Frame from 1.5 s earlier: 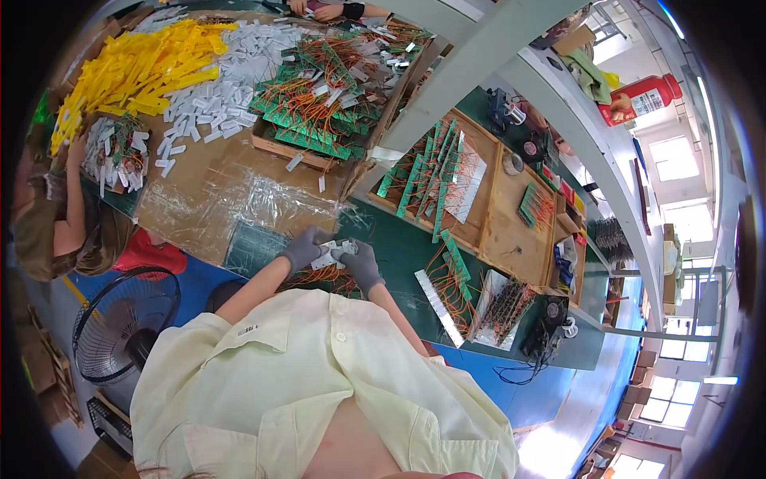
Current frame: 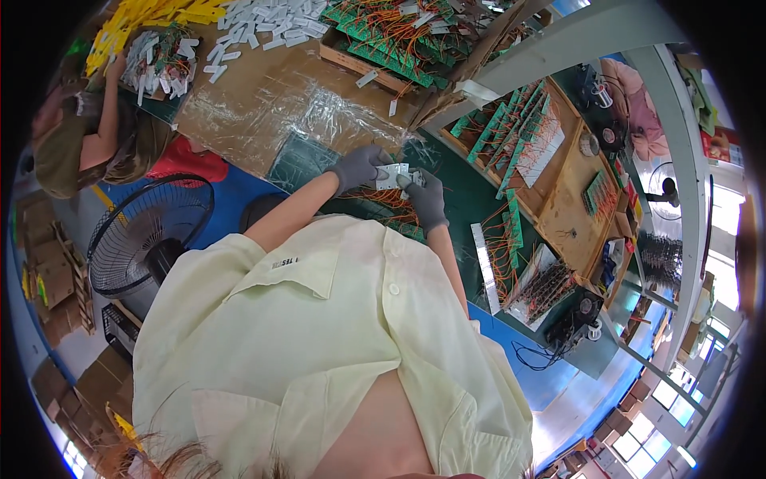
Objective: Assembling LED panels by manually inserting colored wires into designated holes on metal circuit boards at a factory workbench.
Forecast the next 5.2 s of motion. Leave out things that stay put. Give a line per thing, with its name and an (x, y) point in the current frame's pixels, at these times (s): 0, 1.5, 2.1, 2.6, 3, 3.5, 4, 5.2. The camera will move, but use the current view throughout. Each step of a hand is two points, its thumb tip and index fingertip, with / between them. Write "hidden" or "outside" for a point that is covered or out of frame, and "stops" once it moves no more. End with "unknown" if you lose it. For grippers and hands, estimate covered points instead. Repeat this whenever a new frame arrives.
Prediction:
bundle of small LED pieces with wires and green boards: (391, 192) (398, 182) (399, 186) (398, 185) (392, 193) (348, 130) outside (440, 7)
left hand: (386, 171)/(391, 164) (389, 168)/(389, 165) (395, 175)/(398, 169) (396, 174)/(394, 172) (398, 170)/(399, 172) (341, 92)/(346, 79) outside outside
right hand: (400, 180)/(403, 175) (398, 167)/(408, 160) (405, 177)/(398, 171) (400, 179)/(410, 177) (403, 176)/(408, 167) (352, 103)/(364, 96) outside (518, 160)/(514, 163)

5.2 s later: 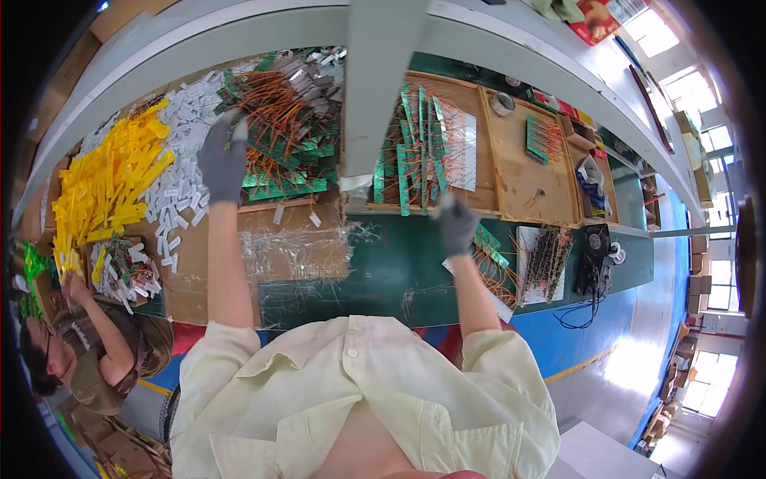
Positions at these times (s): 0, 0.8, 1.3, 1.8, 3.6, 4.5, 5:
narrow white LED strip with wires and green boards: (488, 287) (488, 287) (488, 287) (477, 281) (445, 305) (390, 340) (390, 340)
metal LED panel with colored wires and green boards: (457, 150) (464, 141) (469, 110) (473, 127) (553, 143) (566, 283) (312, 428)
left hand: (244, 127)/(236, 113) (276, 239)/(273, 229) (320, 258)/(322, 245) (463, 224)/(466, 233) (440, 257)/(416, 230) (394, 285)/(391, 270) (267, 358)/(284, 337)
right hand: (441, 200)/(440, 203) (475, 129)/(470, 129) (471, 100)/(470, 102) (477, 115)/(476, 119) (568, 121)/(564, 113) (582, 337)/(583, 314) (316, 432)/(299, 433)

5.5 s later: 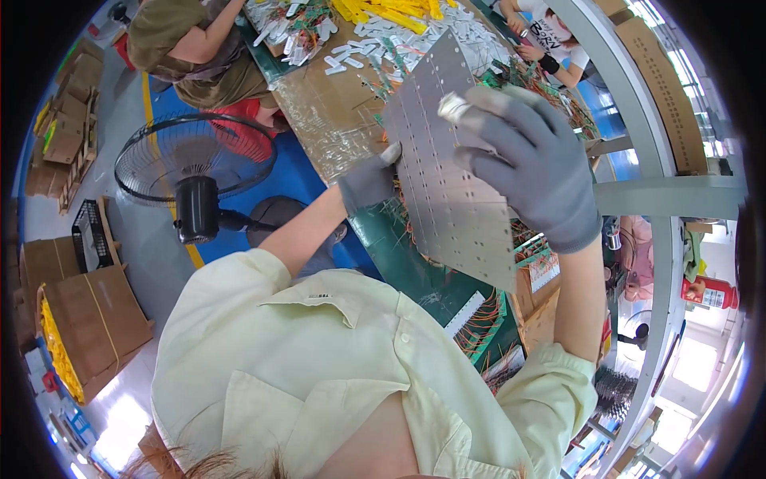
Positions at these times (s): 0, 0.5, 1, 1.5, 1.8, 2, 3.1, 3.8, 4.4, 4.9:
metal LED panel with colored wires and green boards: (452, 168) (445, 198) (433, 192) (416, 194) (461, 205) (467, 217) (446, 211) (442, 222) (526, 334) (525, 434)
metal LED panel section with wires: hidden hidden hidden hidden (365, 151) (354, 105) (362, 94) stops
metal LED panel section with wires: hidden hidden hidden hidden hidden hidden hidden (417, 209) (413, 171) (422, 178)
left hand: (397, 144)/(422, 149) (410, 177)/(408, 171) (400, 173)/(402, 163) (392, 164)/(407, 161) (374, 129)/(372, 128) (368, 71)/(357, 77) (439, 200)/(439, 188) (436, 201)/(436, 196) (416, 147)/(415, 149) (422, 160)/(417, 155)
right hand: (488, 164)/(474, 147) (475, 200)/(481, 192) (458, 201)/(463, 190) (437, 189)/(436, 177) (473, 201)/(474, 195) (477, 209)/(479, 202) (457, 222)/(458, 220) (450, 221)/(444, 218) (521, 337)/(519, 336) (516, 438)/(512, 434)

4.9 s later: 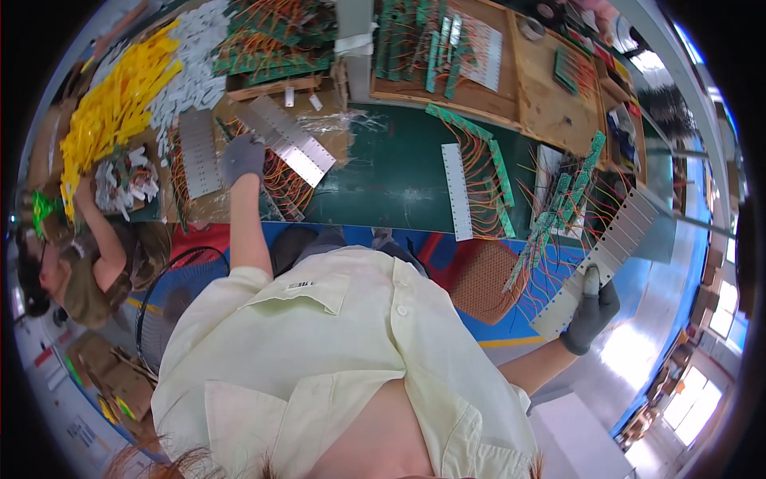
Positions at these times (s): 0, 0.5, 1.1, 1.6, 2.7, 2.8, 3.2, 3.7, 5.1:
narrow white LED strip with wires and green boards: (460, 192) (461, 196) (451, 198) (467, 160) (385, 178) (383, 180) (390, 173) (387, 176) (368, 188)
metal LED panel with colored wires and green boards: (601, 257) (585, 307) (583, 307) (483, 151) (389, 176) (386, 177) (392, 171) (390, 175) (369, 187)
left hand: (265, 136)/(261, 135) (432, 217)/(466, 197) (444, 206)/(450, 200) (465, 162)/(464, 146) (379, 196)/(371, 182) (379, 199)/(368, 184) (380, 189)/(368, 177) (404, 165)/(404, 159) (425, 171)/(421, 165)
right hand: (592, 273)/(586, 267) (576, 313)/(575, 306) (582, 316)/(587, 301) (465, 177)/(500, 152) (413, 181)/(424, 142) (413, 185)/(410, 150) (419, 170)/(415, 149) (427, 161)/(426, 155) (432, 161)/(434, 160)

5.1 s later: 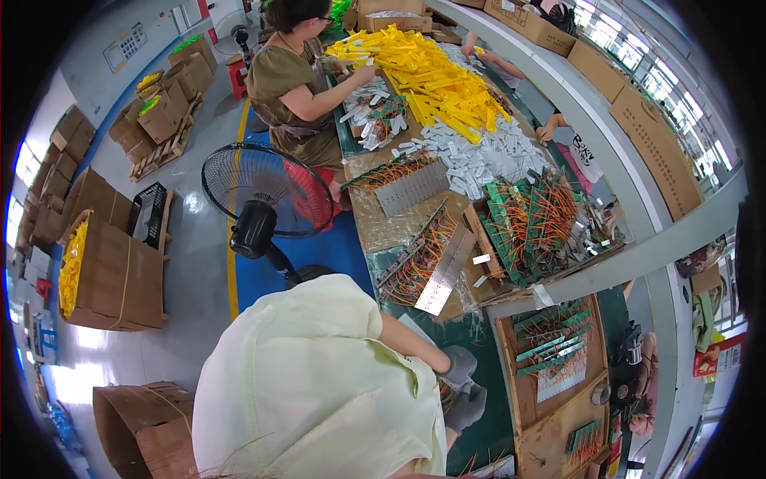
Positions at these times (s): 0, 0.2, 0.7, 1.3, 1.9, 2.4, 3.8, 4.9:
narrow white LED strip with wires and green boards: (431, 350) (438, 363) (438, 354) (440, 373) stops
metal LED panel with colored wires and green boards: (431, 350) (438, 363) (438, 354) (440, 373) stops
left hand: (461, 386)/(464, 381) (462, 385)/(466, 381) (465, 376)/(478, 372) (456, 386)/(464, 387) (454, 376)/(461, 377) (457, 373)/(459, 370) (454, 371)/(459, 367) (450, 379)/(453, 380)

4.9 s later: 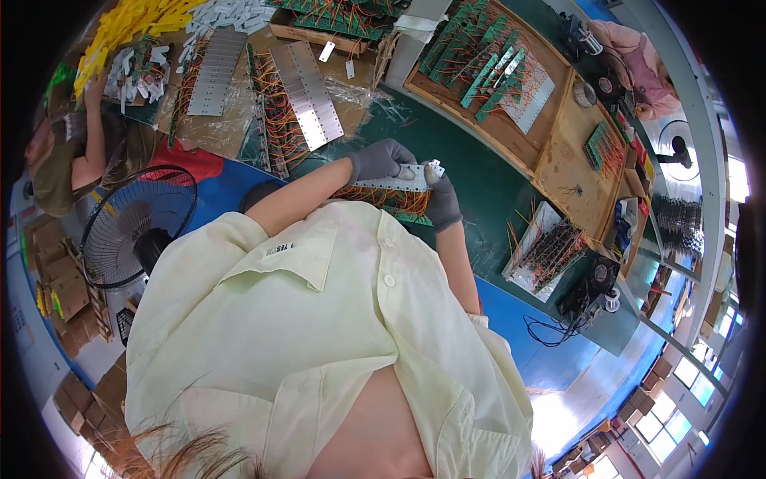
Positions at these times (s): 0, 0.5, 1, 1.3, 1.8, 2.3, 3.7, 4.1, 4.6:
narrow white LED strip with wires and green boards: (389, 181) (391, 180) (393, 184) (404, 170) (392, 181) (392, 177) (393, 183) (396, 178) (395, 174)
metal LED panel with colored wires and green boards: (389, 181) (391, 180) (393, 184) (404, 170) (392, 181) (392, 177) (393, 183) (396, 178) (395, 174)
left hand: (409, 182)/(413, 180) (409, 178)/(411, 172) (407, 187)/(412, 183) (409, 169)/(404, 165) (407, 182)/(411, 180) (403, 177)/(408, 173) (403, 182)/(411, 180) (403, 173)/(406, 166) (400, 175)/(402, 165)

